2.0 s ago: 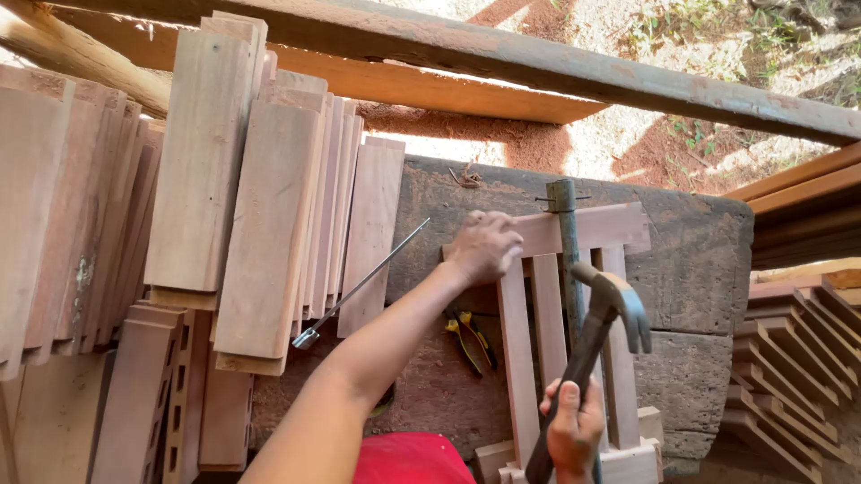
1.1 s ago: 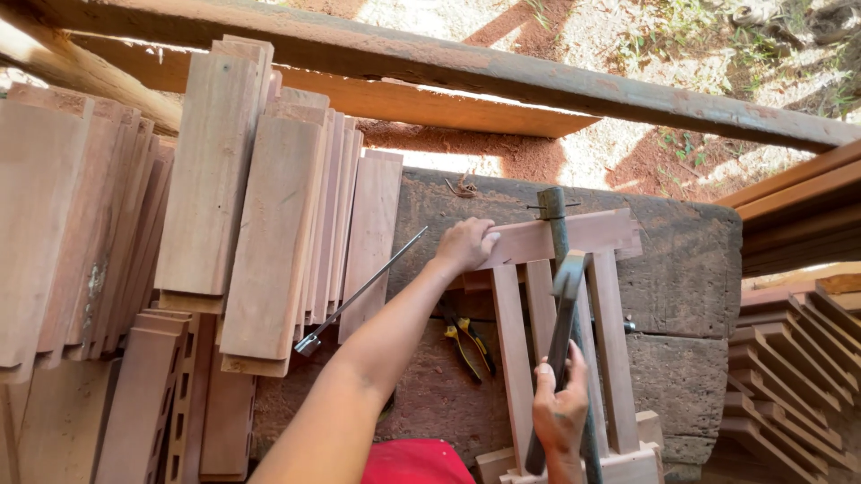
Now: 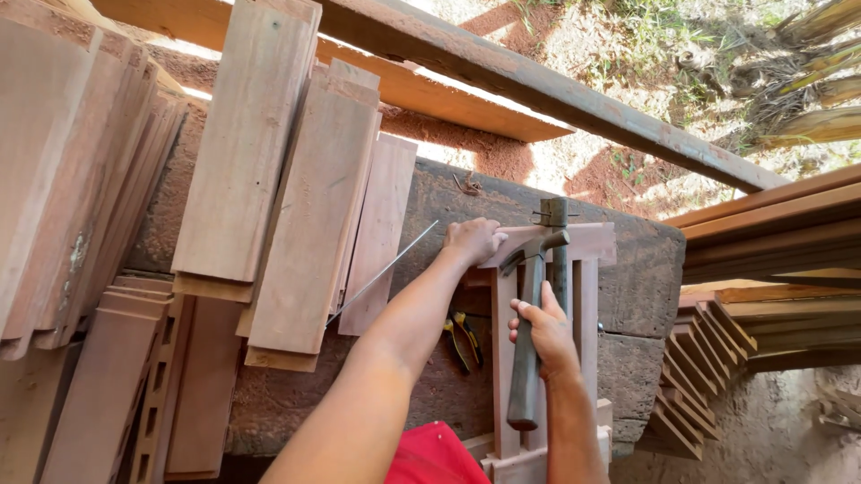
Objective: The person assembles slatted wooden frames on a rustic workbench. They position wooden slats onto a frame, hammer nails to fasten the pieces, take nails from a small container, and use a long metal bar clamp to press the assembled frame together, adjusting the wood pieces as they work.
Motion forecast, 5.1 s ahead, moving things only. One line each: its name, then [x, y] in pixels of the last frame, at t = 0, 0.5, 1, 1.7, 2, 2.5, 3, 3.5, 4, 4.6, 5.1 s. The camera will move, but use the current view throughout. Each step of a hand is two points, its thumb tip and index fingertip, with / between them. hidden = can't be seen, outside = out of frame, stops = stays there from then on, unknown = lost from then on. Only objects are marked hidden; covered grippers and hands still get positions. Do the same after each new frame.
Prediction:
claw hammer with black handle: [531, 298] [505, 308] [592, 328] [571, 281] [568, 282] [571, 278] [577, 272] [570, 283] [565, 284] [562, 281] [558, 287]
left hand: [505, 236]/[497, 233] [505, 235]/[497, 233] [499, 245]/[498, 232] [494, 271]/[486, 218] stops
right hand: [522, 305]/[537, 278] [481, 314]/[488, 303] [570, 335]/[579, 318] [566, 300]/[577, 266] [562, 300]/[571, 266] [567, 295]/[576, 260] [573, 289]/[583, 251] [568, 297]/[572, 257] [564, 302]/[565, 261] [565, 300]/[567, 261] [558, 309]/[564, 269]

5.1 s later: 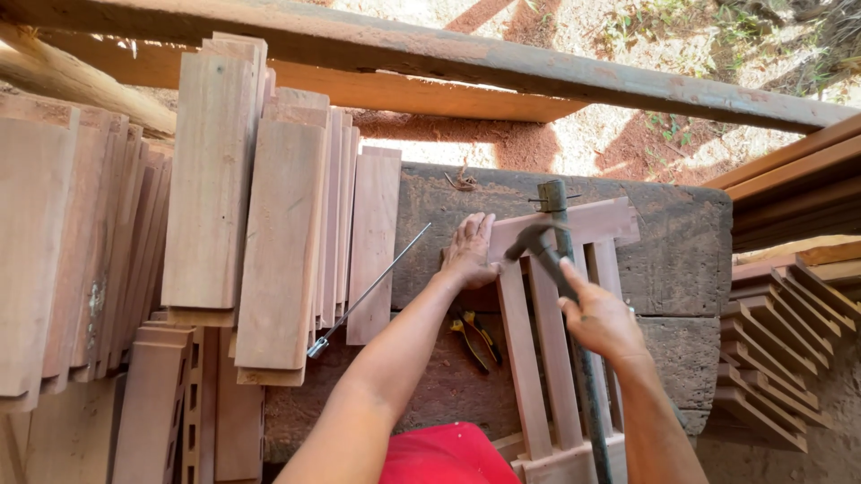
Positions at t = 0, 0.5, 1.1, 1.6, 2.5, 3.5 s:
claw hammer with black handle: [562, 278] [569, 302] [550, 324] [534, 328] [536, 318] [537, 317]
left hand: [502, 265]/[488, 214] [500, 276]/[488, 214] [500, 285]/[489, 214] [498, 286]/[487, 217] [486, 286]/[490, 216] [483, 279]/[489, 211]
right hand: [564, 302]/[568, 258] [556, 321]/[579, 295] [534, 349]/[564, 326] [522, 341]/[541, 309] [530, 333]/[544, 303] [528, 338]/[543, 312]

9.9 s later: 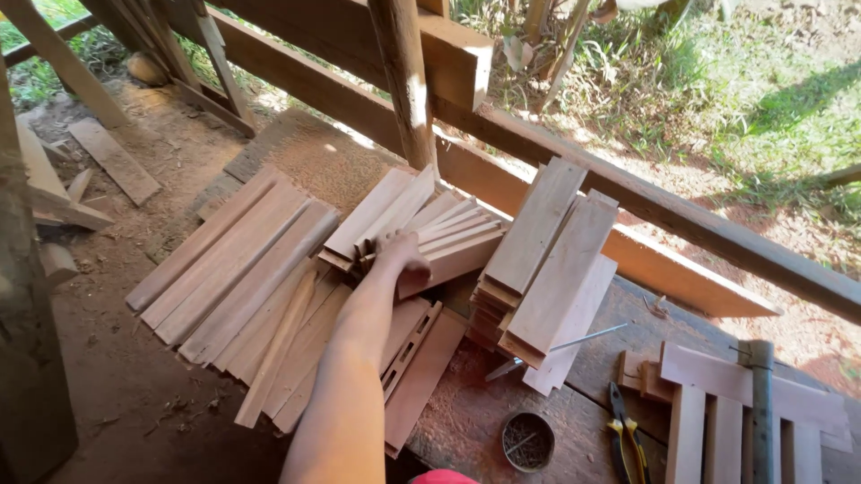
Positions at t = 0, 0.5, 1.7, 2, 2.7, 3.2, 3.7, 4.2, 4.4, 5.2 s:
claw hammer with black handle: hidden outside [682, 440] [682, 436] [686, 440] [691, 442] [679, 437] [693, 451] [722, 465] [706, 457]
bunch of wooden boards with tenons: [441, 242] [413, 231] [420, 244] stops
left hand: [428, 279]/[414, 239] [450, 322]/[452, 287] [641, 374]/[635, 358] [642, 373]/[640, 361] [649, 372]/[648, 363] [647, 373]/[645, 364] [643, 374]/[644, 369] [645, 373]/[642, 370] [664, 376]/[649, 362] [665, 379]/[648, 363]

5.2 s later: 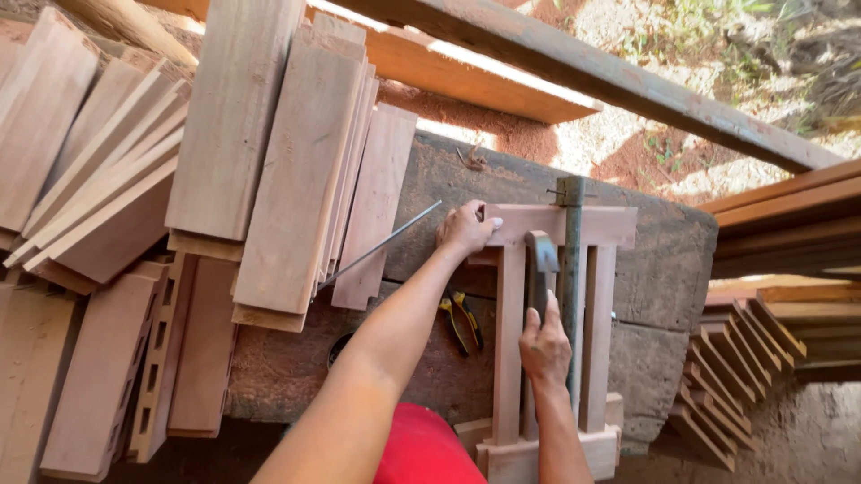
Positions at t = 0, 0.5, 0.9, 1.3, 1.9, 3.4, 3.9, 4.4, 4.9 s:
claw hammer with black handle: [541, 296] [546, 294] [546, 293] [548, 298] [533, 317] [454, 470] [448, 438] [445, 417] [430, 413]
left hand: [501, 221]/[485, 206] [501, 222]/[487, 207] [501, 221]/[486, 208] [501, 214]/[483, 199] [500, 194]/[482, 202] [374, 363]/[371, 358] [371, 368]/[367, 361] [358, 370]/[359, 362] [352, 373]/[352, 365]
right hand: [536, 311]/[555, 290] [537, 309]/[557, 290] [537, 308]/[555, 290] [530, 313]/[548, 296] [520, 325]/[538, 313] [445, 435]/[464, 407] [434, 413]/[454, 391] [447, 361]/[465, 343] [449, 343]/[482, 311]

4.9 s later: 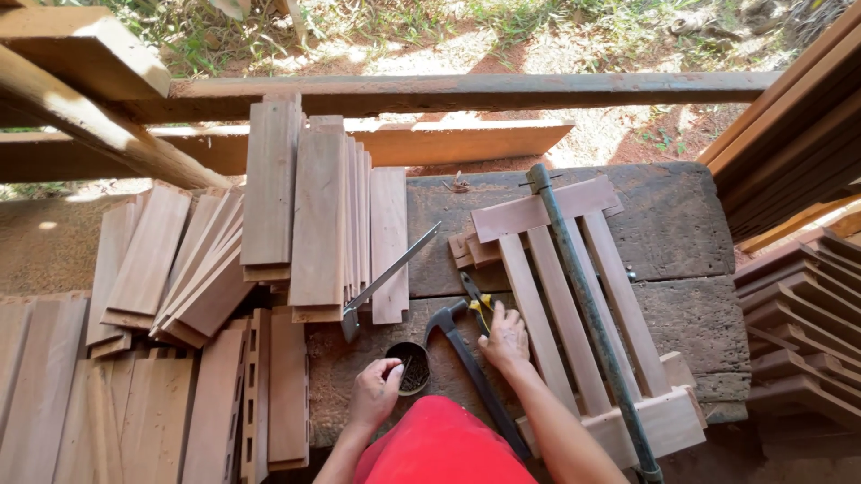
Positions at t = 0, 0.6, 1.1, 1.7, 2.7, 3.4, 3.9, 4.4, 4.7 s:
yellow and black pliers: [480, 304] [489, 359] [470, 384] [486, 403] [529, 441] [518, 444] [530, 428] [506, 404] [497, 415]
small metal nail: [406, 366] [406, 352] [439, 363] [464, 392] [509, 461] [506, 458] hidden hidden hidden
left hand: [397, 367]/[397, 364] [401, 356]/[405, 356] [434, 366]/[437, 361] [457, 393]/[465, 387] [497, 481]/[497, 466] [495, 483]/[498, 467] [505, 466]/[502, 407] [491, 402]/[487, 391] [482, 400]/[466, 411]
right hand: [482, 339]/[500, 302] [484, 374]/[478, 359] [464, 413]/[458, 401] [473, 427]/[473, 392] [499, 427]/[531, 398] [496, 429]/[517, 406] [506, 436]/[518, 405] [501, 425]/[510, 392] [489, 432]/[499, 417]

